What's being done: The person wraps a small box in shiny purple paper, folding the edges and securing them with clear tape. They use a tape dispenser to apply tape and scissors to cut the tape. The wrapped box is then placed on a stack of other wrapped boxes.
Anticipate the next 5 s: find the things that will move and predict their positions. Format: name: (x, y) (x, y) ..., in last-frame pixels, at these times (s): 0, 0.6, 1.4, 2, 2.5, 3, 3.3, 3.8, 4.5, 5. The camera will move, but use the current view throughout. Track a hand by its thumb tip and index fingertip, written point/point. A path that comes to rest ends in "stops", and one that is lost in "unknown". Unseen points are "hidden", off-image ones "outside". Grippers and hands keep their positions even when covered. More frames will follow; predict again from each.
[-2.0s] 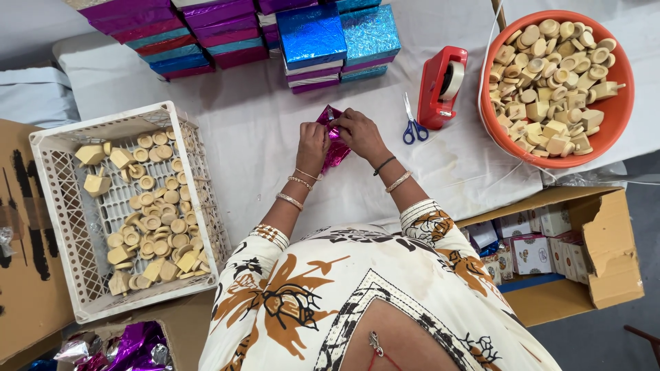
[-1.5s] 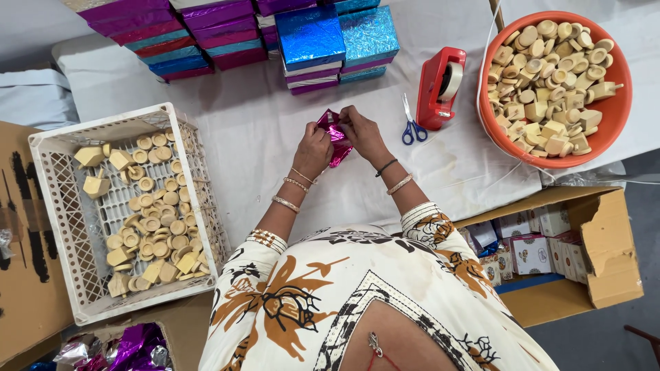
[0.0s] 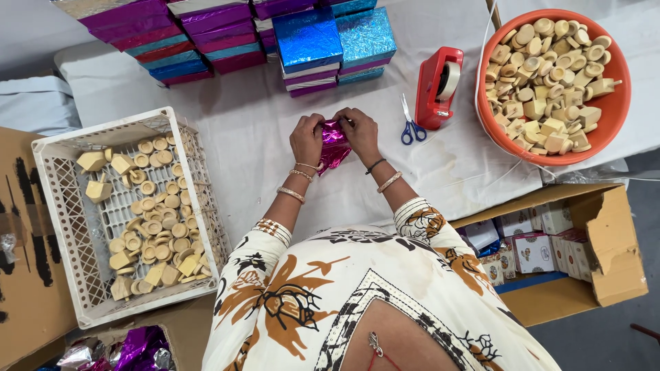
left hand: (318, 124)/(322, 119) (326, 128)/(322, 117) (326, 142)/(327, 138) (324, 149)/(326, 141) (330, 151)/(337, 131) (330, 153)/(338, 132) (332, 152)/(337, 131) (332, 153)/(338, 134) (327, 153)/(339, 133) (324, 154)/(337, 135)
right hand: (342, 119)/(336, 116) (338, 125)/(338, 113) (346, 139)/(340, 133) (346, 149)/(338, 136) (349, 148)/(340, 135) (360, 146)/(347, 134) (358, 145)/(344, 134) (356, 149)/(340, 136) (421, 132)/(425, 125) (449, 114)/(450, 113)

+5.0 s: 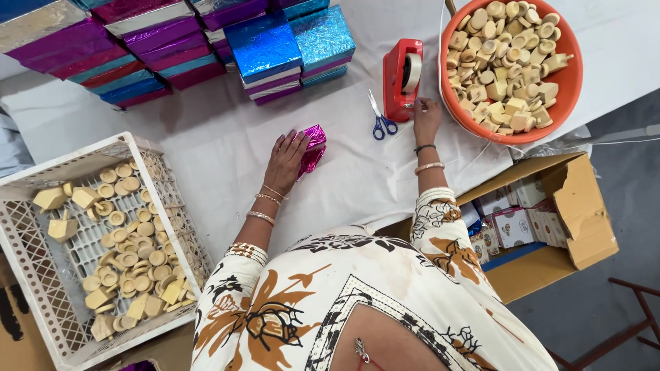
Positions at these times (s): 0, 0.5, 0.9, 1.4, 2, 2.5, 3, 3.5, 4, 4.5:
strip of clear tape: hidden hidden hidden (419, 111) (413, 111) (412, 106) (411, 107) (371, 118) (322, 131) hidden
right hand: (417, 101)/(418, 99) (416, 97)/(414, 98) (416, 102)/(417, 102) (416, 107)/(423, 107) (414, 108)/(412, 108) (412, 109)/(412, 110) (413, 108)/(413, 109) (398, 121)/(399, 122) (322, 130)/(323, 128) (310, 131)/(313, 128)

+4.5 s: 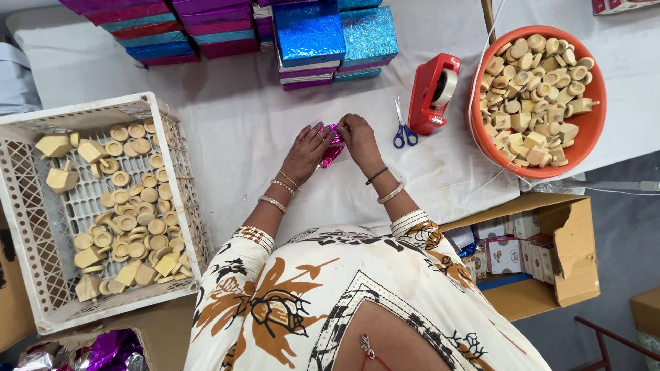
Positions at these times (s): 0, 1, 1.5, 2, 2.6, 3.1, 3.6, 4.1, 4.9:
strip of clear tape: hidden hidden hidden hidden hidden hidden hidden (428, 129) (406, 146)
left hand: (322, 152)/(333, 132) (322, 150)/(332, 131) (318, 150)/(321, 127) (310, 151)/(315, 134) stops
right hand: (338, 128)/(342, 125) (340, 133)/(350, 121) (338, 137)/(332, 126) (339, 138)/(332, 126) (443, 129)/(446, 125) (436, 116)/(435, 116) (437, 121)/(437, 120) (431, 128)/(432, 129) (401, 142)/(402, 142)

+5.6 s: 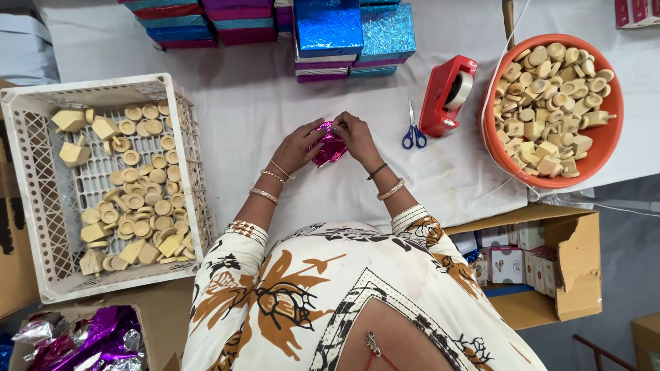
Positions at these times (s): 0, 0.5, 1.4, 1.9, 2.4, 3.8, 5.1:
small box wrapped in shiny purple foil: (329, 143) (328, 142) (335, 132) (334, 121) (333, 130) (347, 135) (348, 135)
left hand: (320, 146)/(327, 126) (321, 145)/(325, 129) (326, 131)/(323, 118) (304, 131)/(289, 119) (304, 151)/(291, 140) (343, 146)/(337, 115) (332, 129)/(329, 123)
right hand: (334, 127)/(336, 125) (331, 125)/(335, 114) (383, 130)/(386, 128) (334, 165)/(345, 141) (379, 143)/(373, 128) (352, 151)/(353, 119) (351, 137)/(353, 119)

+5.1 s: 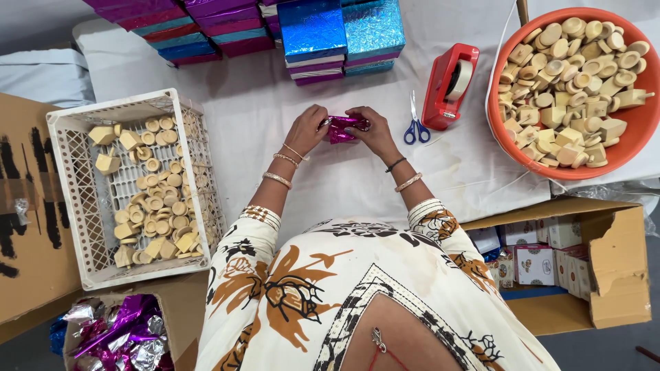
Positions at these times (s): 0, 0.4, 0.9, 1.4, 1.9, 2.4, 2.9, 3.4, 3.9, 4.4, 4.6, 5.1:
left hand: (327, 124)/(323, 117) (335, 128)/(327, 118) (335, 120)/(333, 115) (333, 117)/(334, 116) (337, 119)/(334, 107) (336, 120)/(336, 116) stops
right hand: (347, 130)/(348, 113) (350, 125)/(349, 116) (343, 126)/(349, 112) (346, 124)/(347, 113) (350, 123)/(354, 108) (360, 123)/(361, 114) (354, 134)/(370, 114) (357, 127)/(362, 113) (351, 129)/(351, 119) (348, 130)/(347, 122) (349, 133)/(343, 124) (351, 144)/(339, 127)

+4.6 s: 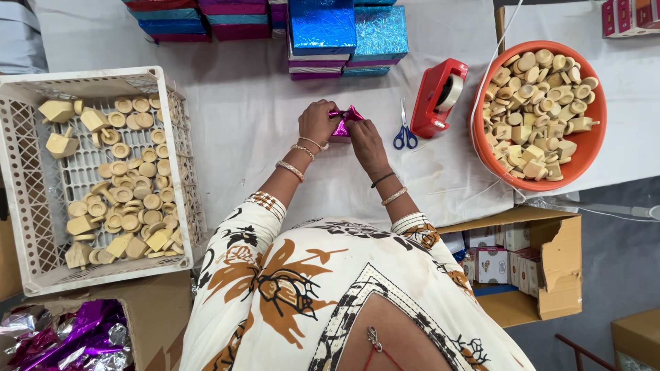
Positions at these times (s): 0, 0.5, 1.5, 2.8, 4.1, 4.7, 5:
left hand: (338, 118)/(335, 114) (337, 115)/(337, 112) (330, 113)/(324, 115) (325, 127)/(323, 121) (331, 127)/(331, 124) (325, 128)/(319, 125) (326, 123)/(323, 122)

